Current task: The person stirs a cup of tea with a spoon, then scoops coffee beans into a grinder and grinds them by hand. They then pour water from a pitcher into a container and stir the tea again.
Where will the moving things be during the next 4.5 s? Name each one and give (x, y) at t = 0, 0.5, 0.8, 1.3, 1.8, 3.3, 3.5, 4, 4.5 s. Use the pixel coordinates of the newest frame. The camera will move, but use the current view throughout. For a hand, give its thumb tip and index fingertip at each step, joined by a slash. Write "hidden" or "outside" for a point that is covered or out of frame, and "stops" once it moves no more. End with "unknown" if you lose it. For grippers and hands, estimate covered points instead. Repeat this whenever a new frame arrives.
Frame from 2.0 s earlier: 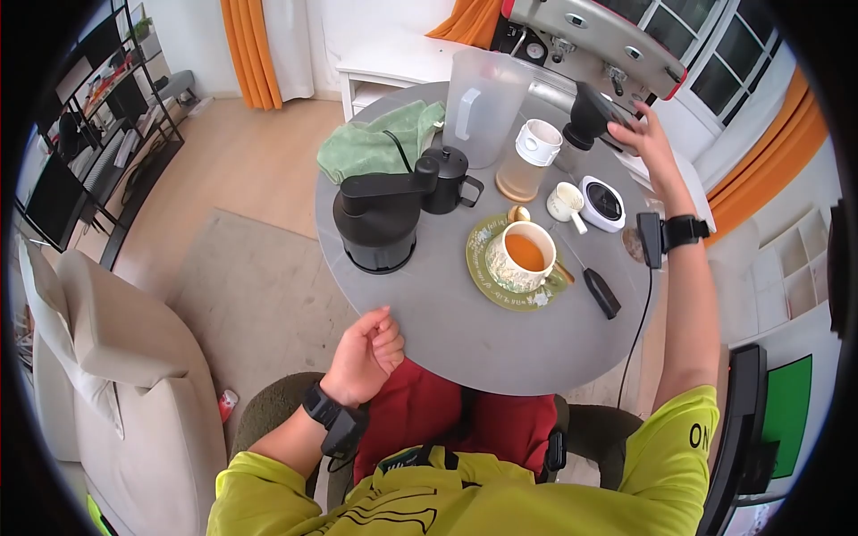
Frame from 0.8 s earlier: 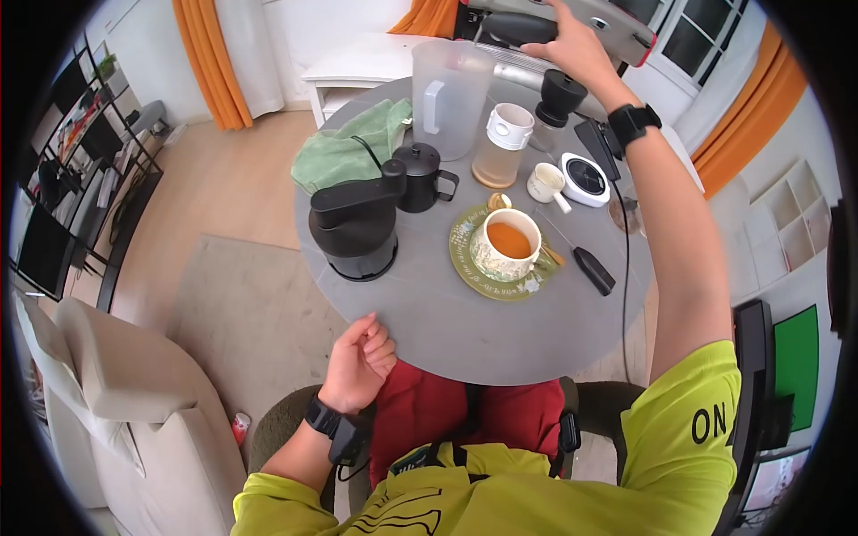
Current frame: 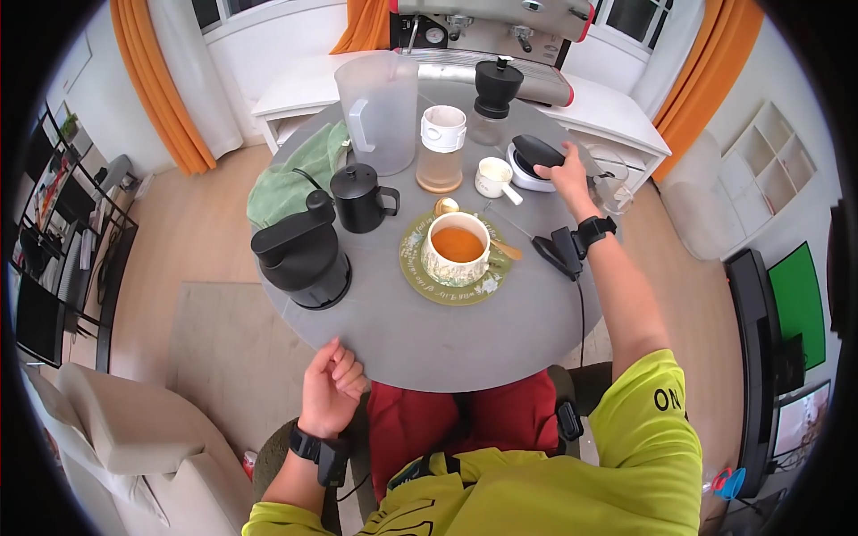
black measuring spoon: (603, 176) (603, 176) (603, 176) (595, 176) (599, 167) (610, 169) (622, 163) (582, 150) (570, 145)
right hand: (537, 168)/(565, 145) (556, 158)/(574, 135) (612, 158)/(618, 161) (613, 159)/(613, 157) (615, 159)/(610, 151) (641, 167)/(637, 168) (654, 166)/(649, 166) (613, 141)/(609, 142) (589, 134)/(588, 130)

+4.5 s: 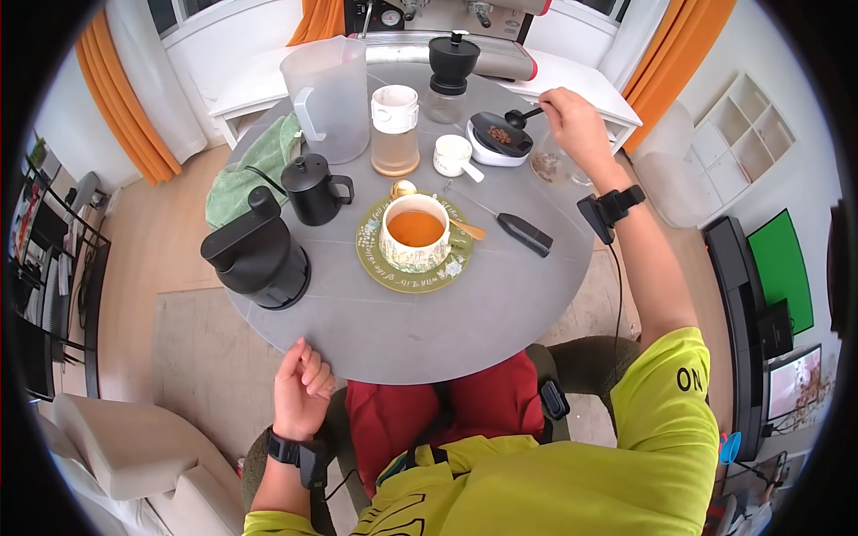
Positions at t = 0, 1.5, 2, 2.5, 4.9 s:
black measuring spoon: (527, 114) (567, 148) (587, 131) (541, 123) (570, 151)
right hand: (550, 103)/(549, 99) (599, 134)/(595, 136) (623, 135)/(617, 136) (577, 109)/(574, 112) (579, 122)/(579, 125)

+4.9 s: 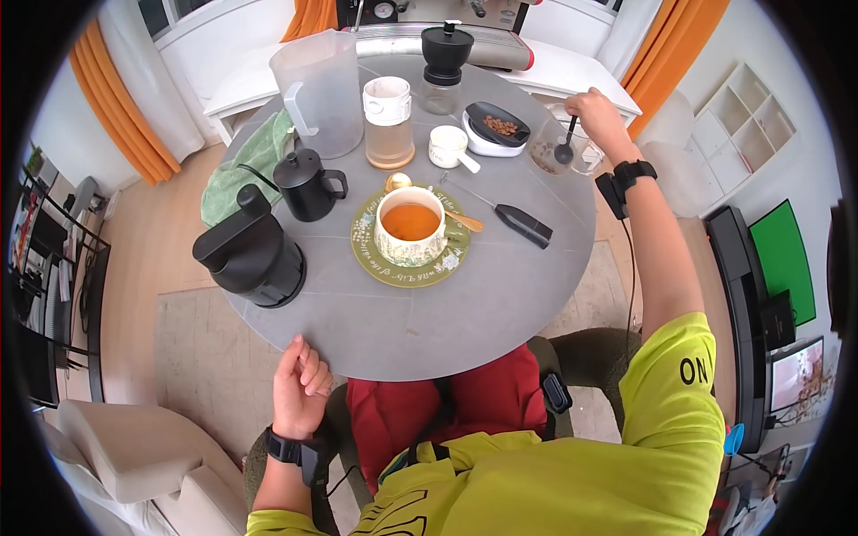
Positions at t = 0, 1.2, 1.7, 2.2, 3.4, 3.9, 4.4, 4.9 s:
black measuring spoon: (568, 139) (563, 142) (556, 137) (574, 125) (534, 99) (583, 127) (574, 142) (574, 142)
right hand: (577, 109)/(578, 113) (583, 110)/(584, 111) (587, 118)/(582, 124) (611, 121)/(604, 126) (560, 83)/(563, 82) (616, 114)/(614, 118) (611, 147)/(602, 150) (590, 215)/(573, 232)

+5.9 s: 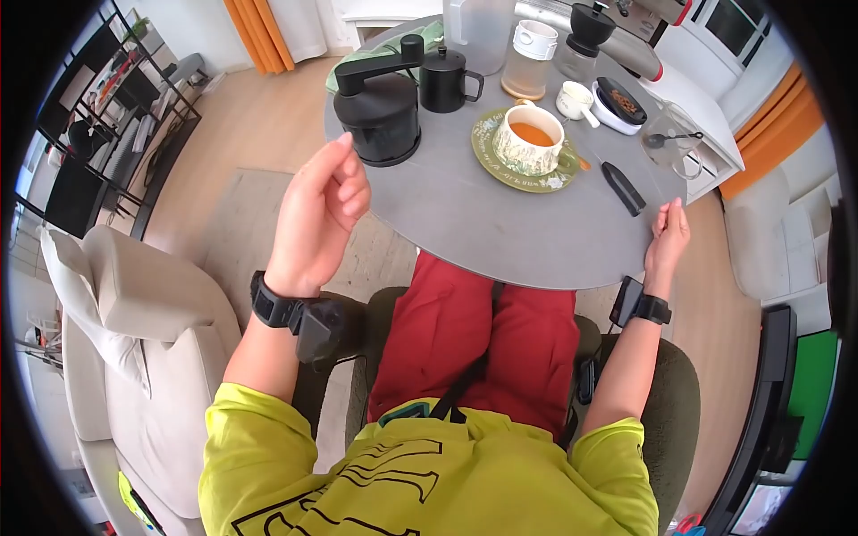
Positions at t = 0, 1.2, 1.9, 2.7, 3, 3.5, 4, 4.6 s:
left hand: (345, 142)/(354, 172) (417, 216)/(411, 194) (419, 218)/(416, 193) (423, 215)/(422, 197) (425, 212)/(426, 200) (433, 224)/(429, 209) (435, 230)/(428, 209) (427, 225)/(423, 202)
right hand: (678, 200)/(663, 210) (622, 103)/(643, 83) (619, 117)/(629, 85) (688, 188)/(672, 196) (685, 191)/(670, 198) (681, 189)/(665, 197) (676, 184)/(662, 193) (617, 103)/(630, 73)

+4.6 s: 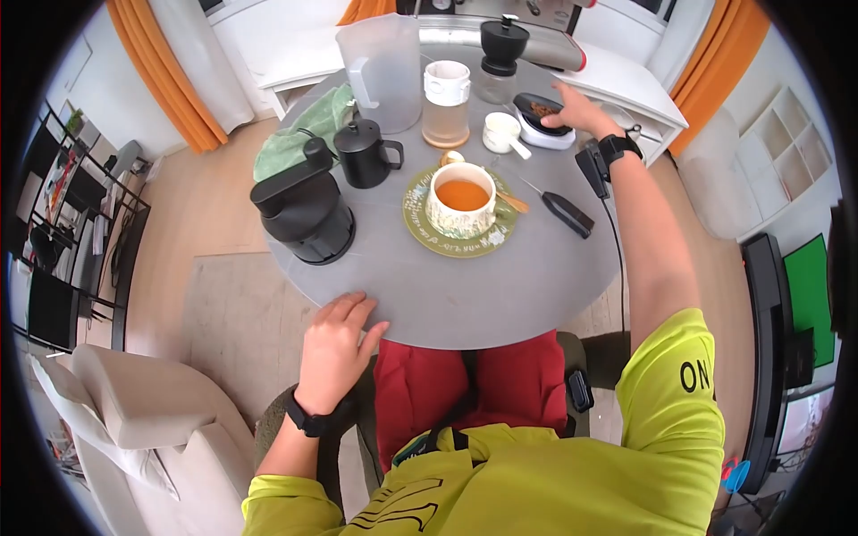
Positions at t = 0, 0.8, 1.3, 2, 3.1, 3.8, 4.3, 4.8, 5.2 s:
black oval bean dosing tray: (542, 113) (506, 35) (399, 10) (505, 18) (540, 110) stops
right hand: (545, 122)/(552, 83) (508, 58)/(518, 26) (427, 17)/outside (500, 27)/outside (538, 122)/(556, 93) (574, 116)/(570, 115) (609, 214)/(603, 212) stops

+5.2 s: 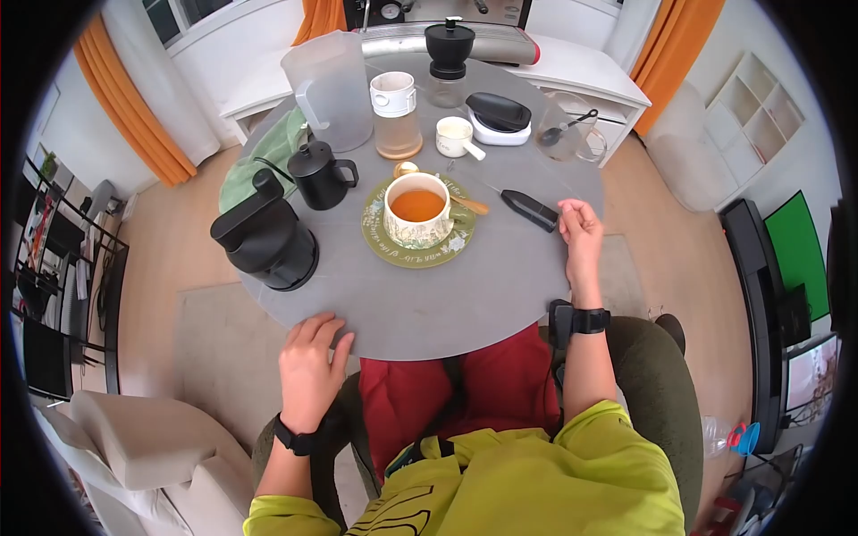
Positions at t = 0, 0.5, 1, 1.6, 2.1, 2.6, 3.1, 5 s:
black measuring spoon: (567, 126) (565, 124) (564, 127) (558, 107) (552, 114) (544, 124) stops
large translucent plastic pitcher: (330, 91) (330, 91) (330, 91) (330, 91) (330, 91) (328, 89) (326, 87) (640, 125)
right hand: (567, 204)/(559, 205) (602, 112)/(600, 107) (592, 110)/(590, 111) (579, 82)/(572, 77) (442, 23)/(436, 19) (293, 95)/(295, 104) (314, 72)/(306, 83) (619, 48)/(633, 64)

